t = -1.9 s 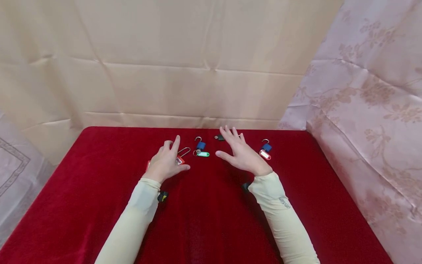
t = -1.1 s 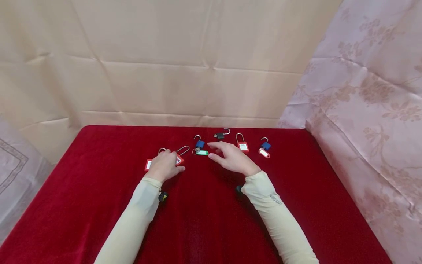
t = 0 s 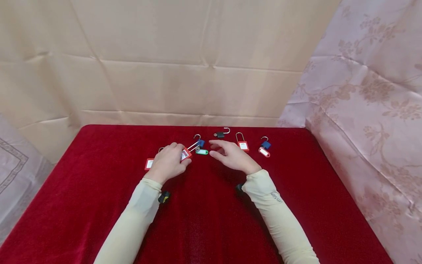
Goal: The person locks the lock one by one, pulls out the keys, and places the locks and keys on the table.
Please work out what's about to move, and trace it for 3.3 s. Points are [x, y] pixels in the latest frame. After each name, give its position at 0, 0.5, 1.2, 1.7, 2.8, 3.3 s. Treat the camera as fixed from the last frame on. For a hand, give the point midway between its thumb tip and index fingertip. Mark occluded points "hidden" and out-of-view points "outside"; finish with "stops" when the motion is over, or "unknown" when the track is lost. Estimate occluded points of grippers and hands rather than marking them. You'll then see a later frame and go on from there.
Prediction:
red padlock: [185, 154] [198, 153] [205, 153] [210, 154] [210, 154] [206, 145]
left hand: [188, 157] [200, 154] [209, 153] [212, 158] [209, 154] [205, 146]
right hand: [210, 149] [214, 141] [218, 137] [217, 136] [215, 138] [214, 140]

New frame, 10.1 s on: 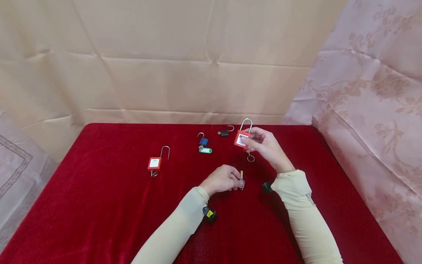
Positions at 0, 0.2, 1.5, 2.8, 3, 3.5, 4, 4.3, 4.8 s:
red padlock: [243, 139] [243, 140] [240, 149] [236, 160] stops
small blue padlock: hidden hidden [271, 143] [271, 143] [271, 143] [271, 142] [270, 142] [269, 143] [263, 149]
key with red tag: hidden hidden hidden [270, 150] [270, 150] [269, 149] [268, 149] [266, 149] [259, 155]
left hand: [242, 182] [243, 182] [234, 162] [239, 164] [238, 164] [237, 160] [247, 163] [246, 166] [246, 168]
right hand: [243, 138] [243, 138] [240, 147] [238, 157] [239, 156] [256, 141] [271, 140] [268, 142] [261, 148]

